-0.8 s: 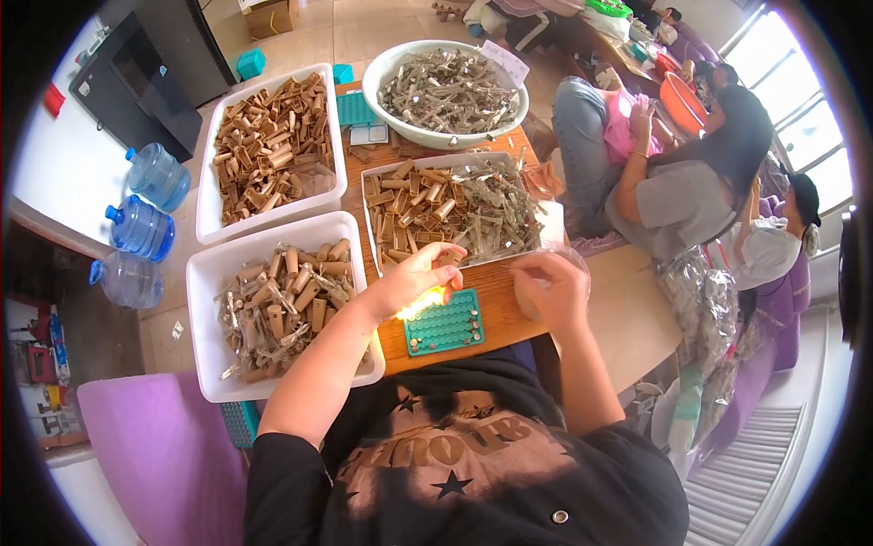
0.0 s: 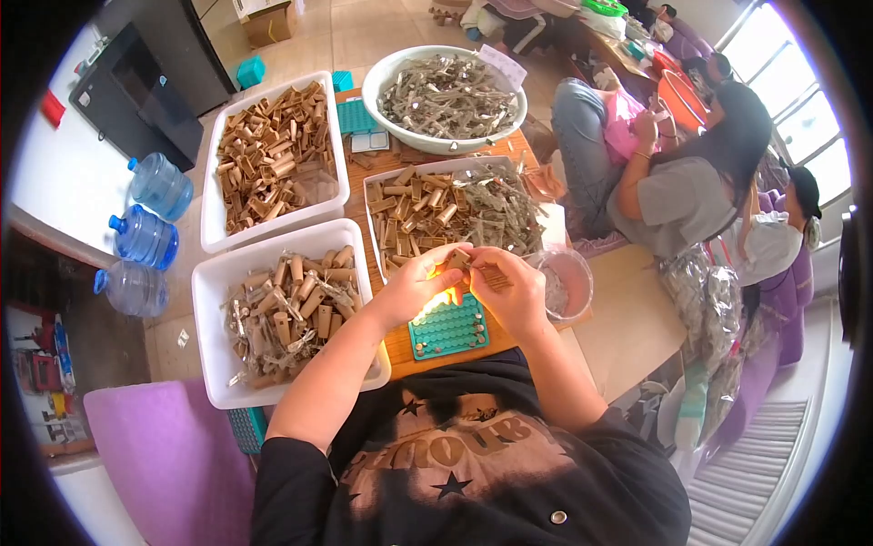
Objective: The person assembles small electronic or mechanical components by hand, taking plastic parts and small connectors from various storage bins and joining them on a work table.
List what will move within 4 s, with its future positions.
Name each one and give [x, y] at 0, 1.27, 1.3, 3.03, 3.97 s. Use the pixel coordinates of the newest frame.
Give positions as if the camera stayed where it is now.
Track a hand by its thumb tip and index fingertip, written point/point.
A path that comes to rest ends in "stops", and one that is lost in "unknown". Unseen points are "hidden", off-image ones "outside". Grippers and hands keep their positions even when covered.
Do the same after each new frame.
small tan plastic shell part: [460, 258] [369, 279] [355, 275] hidden hidden
left hand: [466, 277]/[476, 250] [385, 297]/[392, 264] [366, 292]/[373, 260] outside unknown
right hand: [477, 271]/[480, 259] [608, 375]/[615, 372] [614, 384]/[623, 384] [734, 533]/[735, 536] unknown

